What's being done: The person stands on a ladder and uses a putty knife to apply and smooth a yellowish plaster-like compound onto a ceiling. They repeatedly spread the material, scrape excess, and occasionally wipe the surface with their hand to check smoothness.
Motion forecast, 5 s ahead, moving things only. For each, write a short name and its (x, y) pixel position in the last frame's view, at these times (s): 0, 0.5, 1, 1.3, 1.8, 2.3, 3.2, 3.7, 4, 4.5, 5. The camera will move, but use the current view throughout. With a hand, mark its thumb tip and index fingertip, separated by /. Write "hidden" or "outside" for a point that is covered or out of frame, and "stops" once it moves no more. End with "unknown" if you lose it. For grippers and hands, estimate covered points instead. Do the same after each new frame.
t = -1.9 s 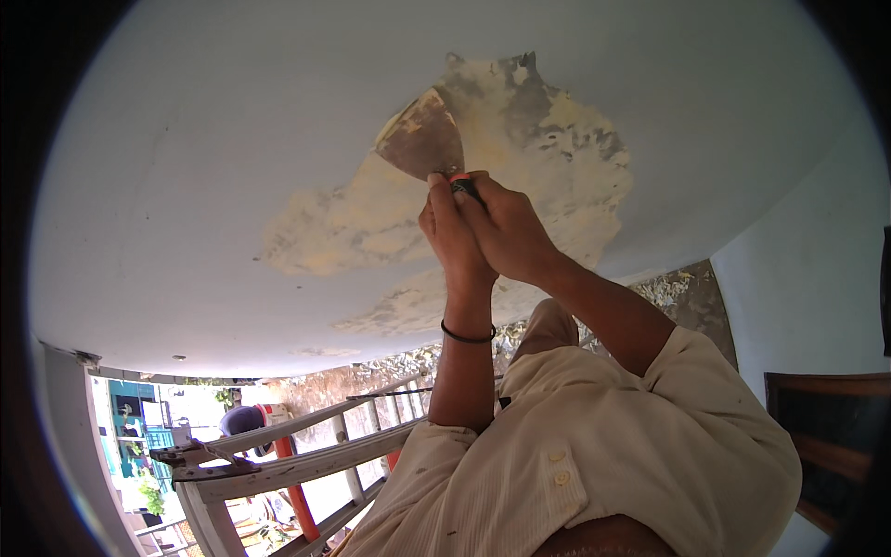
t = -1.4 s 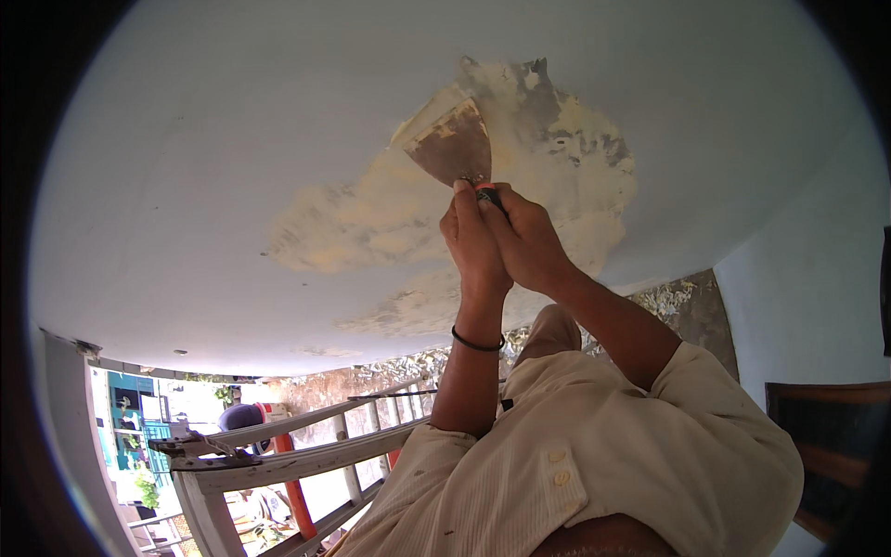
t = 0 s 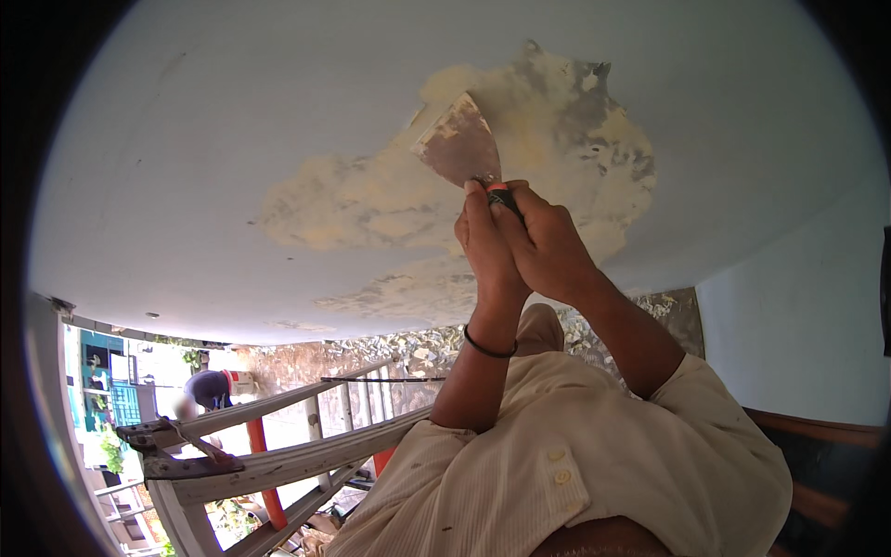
putty knife with black and orange handle: (475, 166) (450, 146) (347, 128) (461, 164) (424, 157) (396, 147) (446, 134) (452, 139) (366, 148) (435, 161) (444, 158)
left hand: (462, 181)/(508, 185) (454, 168)/(501, 170) (364, 153)/(408, 142) (442, 185)/(491, 177) (413, 177)/(468, 172) (384, 169)/(450, 162) (438, 154)/(497, 149) (439, 158)/(496, 145) (363, 162)/(411, 140) (418, 179)/(487, 168) (428, 170)/(491, 171)
right hand: (491, 203)/(489, 192) (483, 188)/(481, 180) (384, 168)/(399, 163) (491, 224)/(483, 209) (462, 207)/(455, 190) (434, 203)/(433, 193) (490, 185)/(485, 177) (493, 188)/(481, 172) (413, 184)/(427, 177) (473, 210)/(469, 191) (477, 209)/(469, 192)

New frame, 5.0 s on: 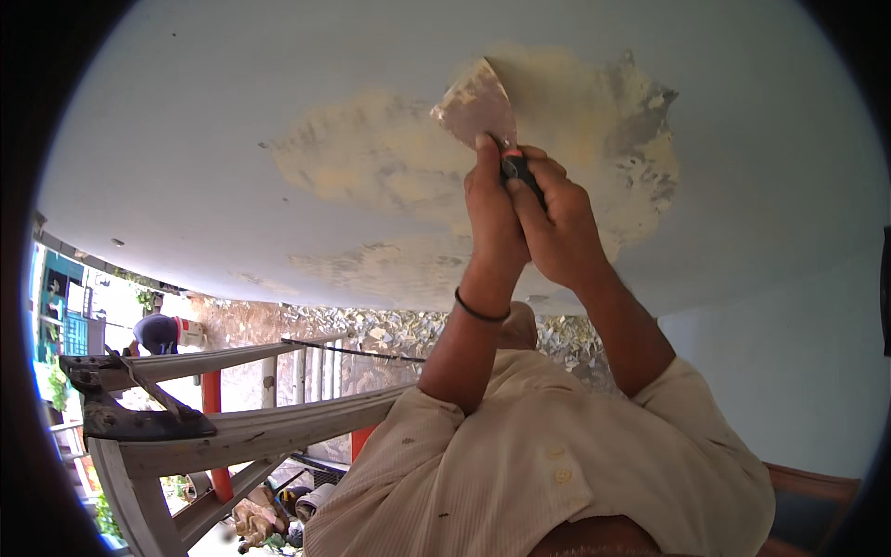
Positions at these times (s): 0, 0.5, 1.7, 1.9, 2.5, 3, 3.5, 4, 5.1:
putty knife with black and orange handle: (496, 130) (489, 126) (481, 120) (492, 108) (495, 107) (481, 125) (461, 112) (472, 97) (521, 115)
left hand: (475, 138)/(536, 156) (473, 137)/(529, 160) (460, 119)/(516, 152) (469, 115)/(524, 145) (465, 113)/(525, 137) (456, 131)/(521, 159) (434, 112)/(493, 146) (448, 95)/(507, 137) (503, 112)/(540, 157)
right hand: (519, 187)/(511, 169) (511, 188)/(503, 166) (497, 175)/(487, 161) (506, 168)/(495, 153) (506, 156)/(498, 139) (499, 184)/(489, 162) (473, 171)/(465, 147) (487, 168)/(475, 146) (523, 184)/(509, 161)

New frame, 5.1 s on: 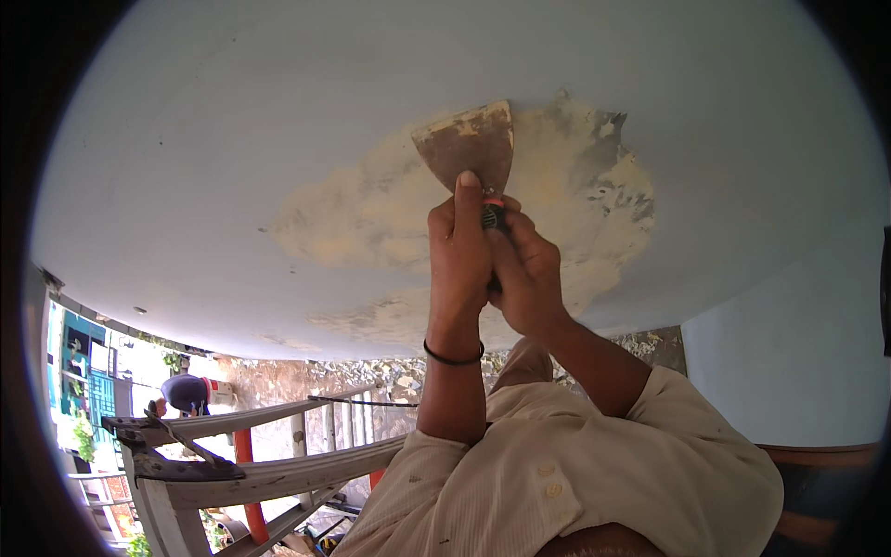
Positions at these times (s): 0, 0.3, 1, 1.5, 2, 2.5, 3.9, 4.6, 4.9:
putty knife with black and orange handle: (482, 171) (478, 151) (296, 125) (478, 180) (481, 152) (453, 140) (433, 162) (440, 168) (324, 154)
left hand: (463, 173)/(507, 206) (460, 152)/(509, 187) (297, 148)/(341, 134) (489, 251)/(443, 193) (531, 231)/(477, 155) (504, 186)/(444, 125) (457, 208)/(434, 154) (458, 215)/(442, 160) (350, 214)/(347, 156)
right hand: (494, 236)/(480, 216) (490, 211)/(478, 193) (338, 172)/(349, 162) (502, 228)/(493, 218) (519, 205)/(498, 167) (490, 195)/(470, 179) (468, 218)/(456, 200) (459, 219)/(451, 191) (361, 201)/(363, 179)

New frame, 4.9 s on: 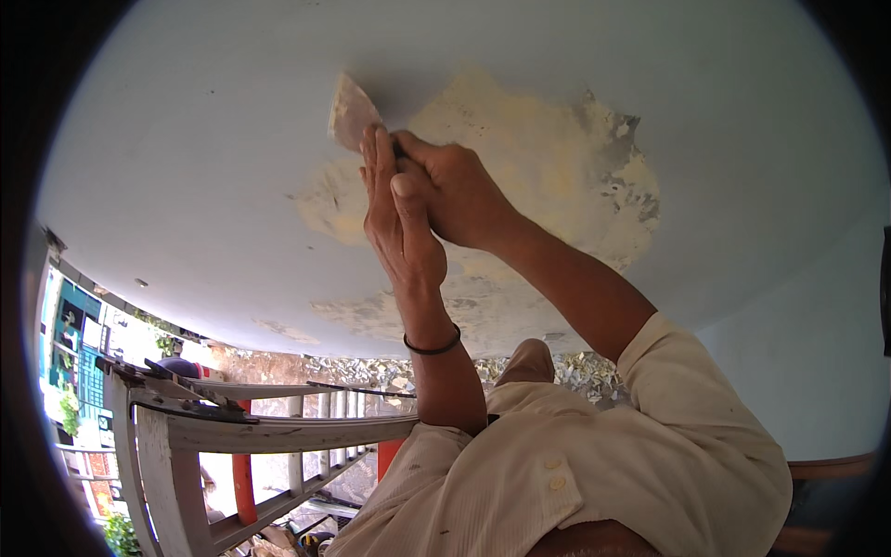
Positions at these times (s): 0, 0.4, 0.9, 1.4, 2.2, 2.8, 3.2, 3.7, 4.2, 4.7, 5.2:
putty knife with black and orange handle: (372, 127) (444, 166) (441, 183) (425, 190) (332, 164) (389, 186) (366, 161) (387, 211) (352, 200) (370, 207) (360, 217)
left hand: (398, 176)/(392, 132) (475, 189)/(458, 173) (481, 214)/(445, 186) (451, 214)/(423, 200) (412, 198)/(366, 176) (422, 216)/(380, 196) (419, 218)/(369, 187) (420, 222)/(369, 194) (411, 220)/(360, 195) (408, 219)/(355, 194) (379, 218)/(337, 210)
right hand: (400, 173)/(400, 157) (470, 215)/(460, 191) (453, 228)/(450, 197) (450, 233)/(443, 220) (365, 210)/(361, 184) (402, 241)/(405, 204) (383, 220)/(383, 189) (386, 250)/(387, 220) (362, 258)/(360, 228) stops

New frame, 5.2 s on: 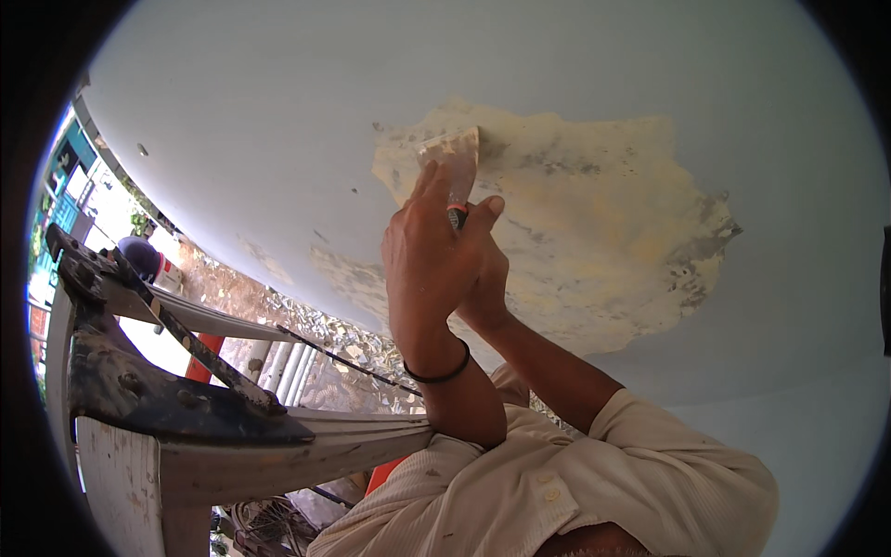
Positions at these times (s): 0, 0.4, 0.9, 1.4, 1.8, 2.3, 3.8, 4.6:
putty knife with black and orange handle: (455, 185) (435, 157) (427, 155) (394, 169) (412, 182) (366, 152) hidden (574, 394)
left hand: (489, 200)/(435, 166) (493, 205)/(442, 168) (485, 203)/(429, 163) (477, 184)/(417, 151) (532, 212)/(484, 167) (546, 209)/(499, 157) (600, 210)/(539, 159) (422, 212)/(393, 212)
right hand: (437, 229)/(446, 195) (424, 230)/(440, 194) (424, 218)/(428, 193) (414, 220)/(416, 201) (428, 226)/(428, 211) (381, 184)/(379, 177) (528, 335)/(527, 328) (568, 410)/(566, 416)

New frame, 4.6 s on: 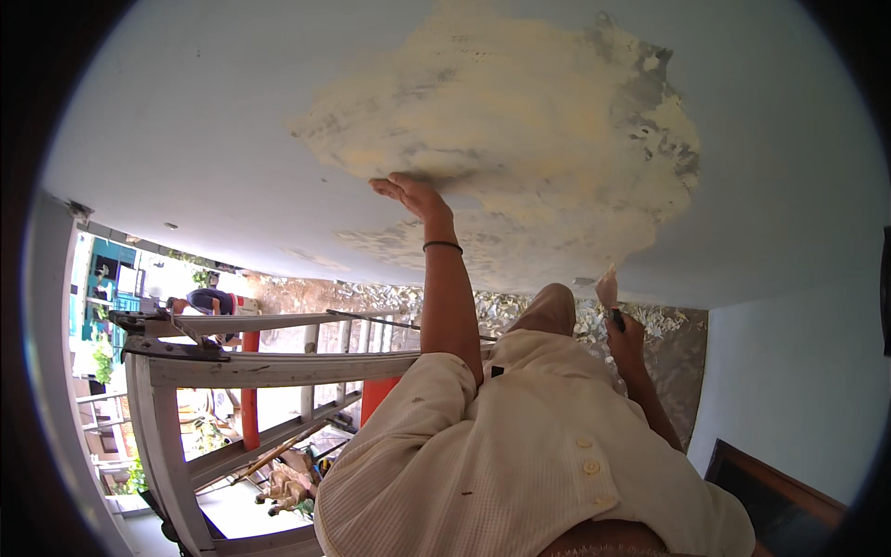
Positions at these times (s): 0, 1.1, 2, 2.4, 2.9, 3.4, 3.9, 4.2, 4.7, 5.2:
putty knife with black and orange handle: (611, 302) (551, 271) (491, 239) (422, 193) (397, 179) (395, 184) (376, 185) (372, 182) (375, 188) (371, 178)
left hand: (388, 174)/(372, 183) (231, 460)/(251, 440) (415, 258)/(406, 236) (429, 227)/(430, 196) (403, 201)/(420, 170) (396, 209)/(415, 182) (379, 209)/(394, 188) (378, 204)/(394, 182) (383, 211)/(392, 181) (387, 200)/(393, 173)
right hand: (607, 320)/(608, 327) (559, 293)/(552, 278) (512, 267)/(501, 243) (439, 214)/(438, 195) (404, 188)/(418, 181) (401, 203)/(412, 194) (390, 210)/(398, 197) (387, 199)/(392, 189) (396, 214)/(402, 200) (398, 213)/(400, 192)

